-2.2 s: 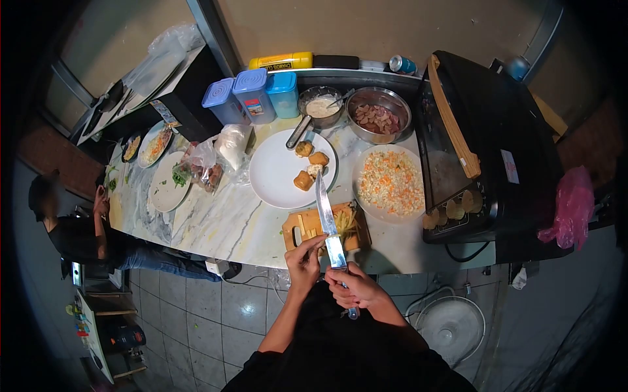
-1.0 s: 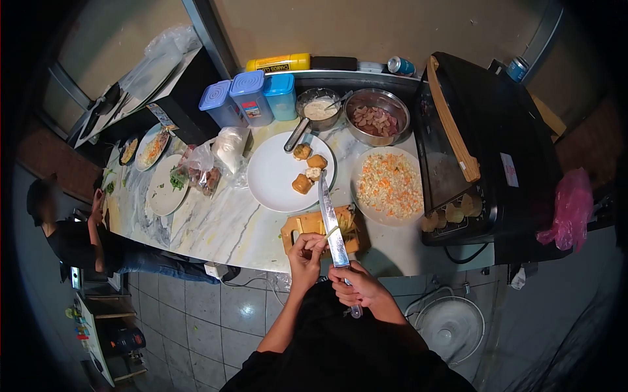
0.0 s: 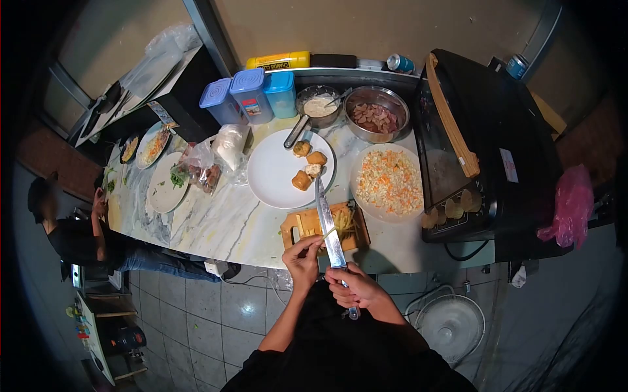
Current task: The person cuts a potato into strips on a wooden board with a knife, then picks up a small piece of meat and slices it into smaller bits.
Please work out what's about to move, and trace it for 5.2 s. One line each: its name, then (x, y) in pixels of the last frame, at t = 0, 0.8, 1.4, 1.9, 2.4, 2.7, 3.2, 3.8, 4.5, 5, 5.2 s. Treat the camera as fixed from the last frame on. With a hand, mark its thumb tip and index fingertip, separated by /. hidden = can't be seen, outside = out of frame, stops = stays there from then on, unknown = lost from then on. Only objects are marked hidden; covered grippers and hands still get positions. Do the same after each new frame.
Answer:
large steel kitchen knife: (334, 246) (333, 250) (337, 251) (337, 245) (340, 240) (339, 237) (356, 227) (373, 224) (370, 220) (365, 224) (363, 230)
thin potato piece with skin: (326, 235) (325, 240) (329, 242) (328, 239) (333, 236) (333, 234) (330, 227) (340, 212) hidden hidden hidden
left hand: (320, 240)/(320, 238) (318, 241)/(320, 238) (325, 240)/(326, 237) (326, 238)/(328, 233) (330, 235)/(333, 232) (330, 232)/(334, 230) (327, 223)/(327, 221) (340, 218)/(339, 214) (342, 209)/(340, 206) (315, 206)/(319, 199) (283, 212)/(284, 207)

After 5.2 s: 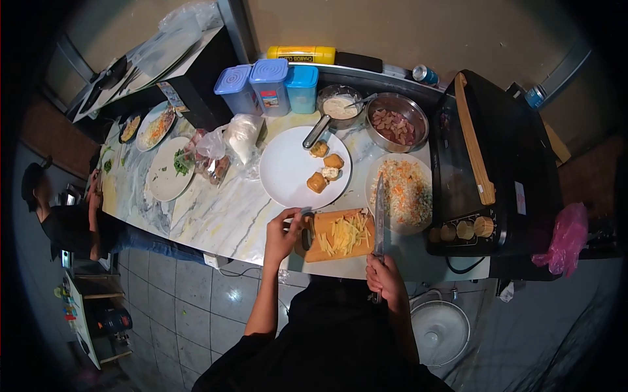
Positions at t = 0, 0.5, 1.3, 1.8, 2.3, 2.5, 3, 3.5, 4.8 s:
large steel kitchen knife: (379, 241) (357, 246) (349, 259) (330, 265) stops
yellow potato slice: hidden (311, 227) (315, 231) (311, 240) (313, 240) (314, 239) (317, 244) stops
left hand: (301, 216)/(301, 211) (311, 237)/(306, 229) (315, 230)/(312, 222) (310, 241)/(307, 234) stops
right hand: (368, 256)/(372, 267) (352, 264)/(358, 272) (349, 275)/(354, 283) (338, 272)/(335, 291) (333, 269)/(332, 288) (334, 270)/(334, 289) (336, 272)/(336, 290) (333, 272)/(334, 286) (331, 269)/(337, 284)

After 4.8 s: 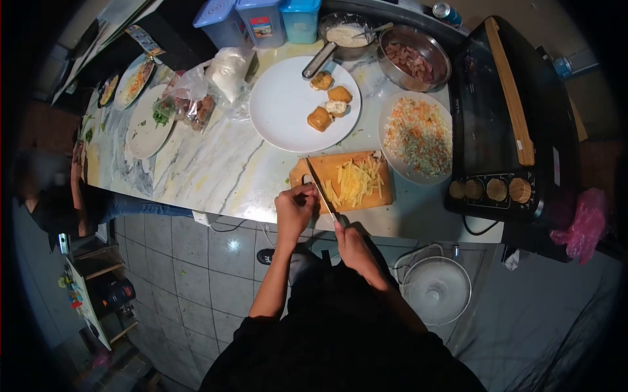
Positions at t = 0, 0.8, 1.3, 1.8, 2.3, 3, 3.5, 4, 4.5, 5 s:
large steel kitchen knife: (333, 217) (342, 213) (348, 217) (343, 224) (352, 236) (350, 237) (346, 241) (347, 240) (349, 240) (351, 236)
right hand: (338, 223)/(343, 241) (351, 225)/(351, 246) (356, 227)/(356, 247) (355, 235)/(362, 255) (363, 244)/(368, 258) (359, 246)/(366, 262) (353, 253)/(362, 279) (357, 248)/(367, 276) (358, 248)/(364, 267) (359, 245)/(371, 273)

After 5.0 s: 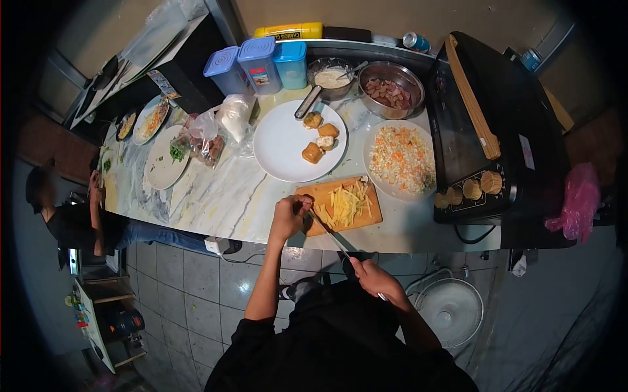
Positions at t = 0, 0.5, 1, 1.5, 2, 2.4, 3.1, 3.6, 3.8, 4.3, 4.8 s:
large steel kitchen knife: (345, 252) (354, 251) (402, 228) (393, 234) (365, 238) (363, 237) (357, 239) (332, 246) (333, 246) (340, 243) (334, 245)
yellow potato slice: (310, 210) (304, 202) (348, 199) hidden hidden hidden hidden hidden hidden hidden hidden
thick yellow potato strip: hidden hidden hidden hidden hidden (332, 219) (311, 215) (305, 221) (313, 225) (306, 225) (312, 220)
left hand: (303, 208)/(309, 201) (297, 194)/(297, 190) (348, 197)/(350, 191) (344, 188)/(345, 182) (331, 220)/(329, 211) (335, 222)/(331, 211) (311, 223)/(311, 214) (306, 225)/(305, 220) (313, 228)/(310, 225) (303, 227)/(304, 222) (308, 219)/(305, 210)
right hand: (353, 259)/(367, 285) (363, 261)/(373, 285) (407, 239)/(400, 261) (398, 243)/(391, 263) (372, 246)/(369, 266) (369, 245)/(366, 266) (363, 245)/(361, 266) (336, 253)/(343, 272) (338, 254)/(345, 272) (344, 252)/(349, 273) (340, 253)/(346, 279)

